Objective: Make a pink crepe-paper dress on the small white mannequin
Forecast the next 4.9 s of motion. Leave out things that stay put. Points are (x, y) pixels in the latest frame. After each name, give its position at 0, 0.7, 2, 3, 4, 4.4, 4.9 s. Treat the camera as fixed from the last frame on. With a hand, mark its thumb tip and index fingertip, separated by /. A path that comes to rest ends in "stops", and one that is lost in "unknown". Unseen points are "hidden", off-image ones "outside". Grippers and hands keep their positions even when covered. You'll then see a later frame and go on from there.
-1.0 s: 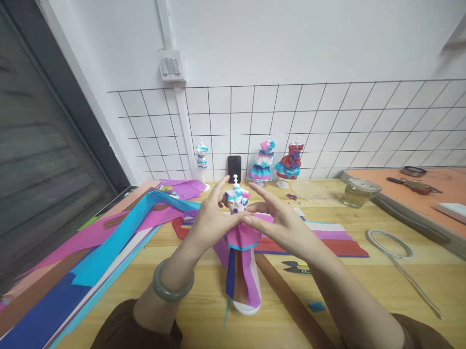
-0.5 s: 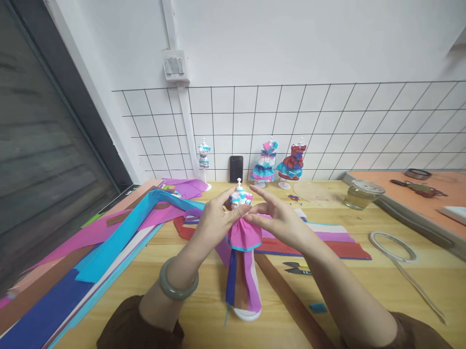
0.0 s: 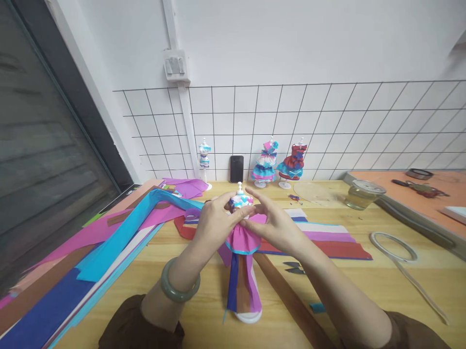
small white mannequin with pink skirt and long multicolored strips: (242, 240) (241, 227) (233, 216) (243, 219) (256, 214) (260, 210) (260, 210)
left hand: (251, 206)/(243, 194) (240, 200)/(244, 200) (228, 186)/(229, 188) (242, 196)/(241, 193) (235, 199)/(241, 185) (243, 203)/(243, 201) (242, 205)/(243, 204)
right hand: (242, 220)/(246, 188) (254, 205)/(259, 175) (259, 214)/(251, 204) (254, 199)/(247, 195) (266, 191)/(259, 194) (269, 185)/(264, 186) (270, 185)/(264, 187)

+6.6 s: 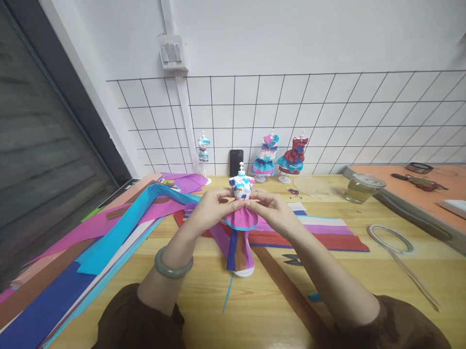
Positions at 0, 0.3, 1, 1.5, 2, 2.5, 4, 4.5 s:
left hand: (247, 204)/(248, 201) (247, 205)/(250, 196) (249, 207)/(248, 203) (249, 211)/(249, 204) (248, 212)/(249, 202) (235, 192)/(237, 191) stops
right hand: (245, 201)/(237, 200) (245, 202)/(235, 198) (250, 209)/(238, 206) (250, 211)/(243, 214) (248, 208)/(242, 210) (246, 209)/(238, 208) (252, 203)/(245, 184) (246, 205)/(244, 182)

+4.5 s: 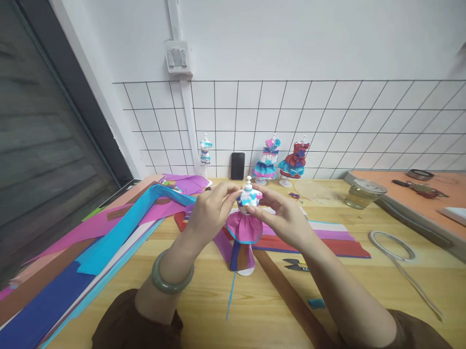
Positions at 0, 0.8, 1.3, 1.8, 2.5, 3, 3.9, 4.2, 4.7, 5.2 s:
small black and yellow thread snips: (297, 266) (297, 266) (297, 266) (297, 266) (297, 266) (297, 266) (274, 210) (266, 208) stops
left hand: (238, 194)/(241, 191) (227, 188)/(233, 190) (233, 197)/(228, 204) (231, 194)/(231, 206) (237, 222)/(240, 198) (246, 209)/(247, 191) (249, 207)/(249, 188) (249, 207)/(250, 188) (250, 207)/(251, 190) (251, 208)/(247, 179)
right hand: (248, 208)/(246, 185) (254, 201)/(254, 179) (254, 198)/(256, 176) (255, 198)/(254, 174) (256, 209)/(251, 185) (286, 245)/(278, 235) (266, 216)/(264, 200) (263, 216)/(261, 197) (260, 212)/(259, 196) (265, 216)/(263, 198)

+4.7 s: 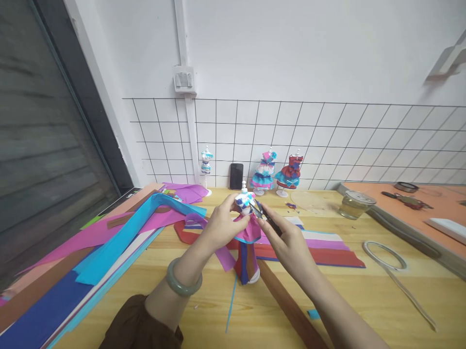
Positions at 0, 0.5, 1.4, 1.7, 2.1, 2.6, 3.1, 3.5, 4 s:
left hand: (249, 215)/(250, 199) (250, 216)/(247, 189) stops

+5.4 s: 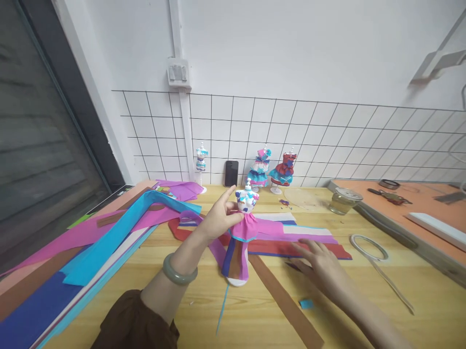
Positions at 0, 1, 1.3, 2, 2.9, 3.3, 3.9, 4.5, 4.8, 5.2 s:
small white mannequin with pink skirt and long multicolored strips: (243, 230) (252, 234) (251, 229) (247, 230) (248, 235) (246, 233) (243, 236) (244, 229) (244, 230) (243, 233)
small black and yellow thread snips: (297, 265) (285, 262) stops
left hand: (246, 215)/(234, 187) (239, 207)/(243, 206) (240, 205)/(244, 204) (237, 204)/(242, 205) (238, 202)/(240, 210) (240, 204)/(239, 209) (234, 202)/(234, 210) (238, 198)/(235, 207) (234, 202)/(232, 209) (229, 195)/(228, 205)
right hand: (292, 255)/(290, 246) (250, 207)/(250, 200) (250, 211)/(251, 201) (250, 207)/(250, 200) (253, 206)/(251, 201) (250, 209)/(249, 203) (249, 210)/(247, 205) (250, 210)/(248, 201) (249, 208)/(247, 203) (255, 204)/(251, 199)

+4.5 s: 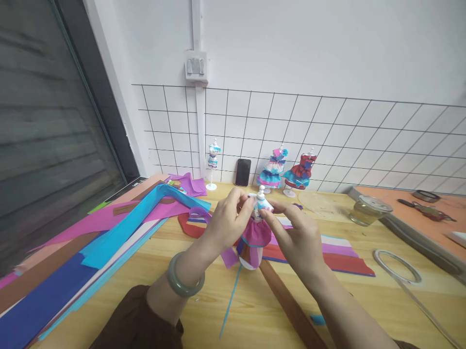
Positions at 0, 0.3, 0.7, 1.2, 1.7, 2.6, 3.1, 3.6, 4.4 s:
small white mannequin with pink skirt and long multicolored strips: (257, 233) (257, 234) (256, 237) (253, 246) (251, 257) (258, 263) (254, 258) (247, 253) (259, 250)
left hand: (253, 199)/(249, 208) (247, 202)/(245, 210) (243, 196)/(241, 205) (241, 191)/(240, 201) (243, 193)/(241, 202) (234, 186)/(225, 191) (231, 186)/(224, 180) (223, 187)/(216, 181) (245, 201)/(255, 198)
right hand: (264, 213)/(263, 203) (265, 211)/(262, 206) (271, 207)/(267, 201) (276, 202)/(269, 198) (272, 206)/(263, 203) (272, 203)/(258, 207) (270, 213)/(251, 209) (264, 208)/(252, 206) (273, 199)/(260, 195)

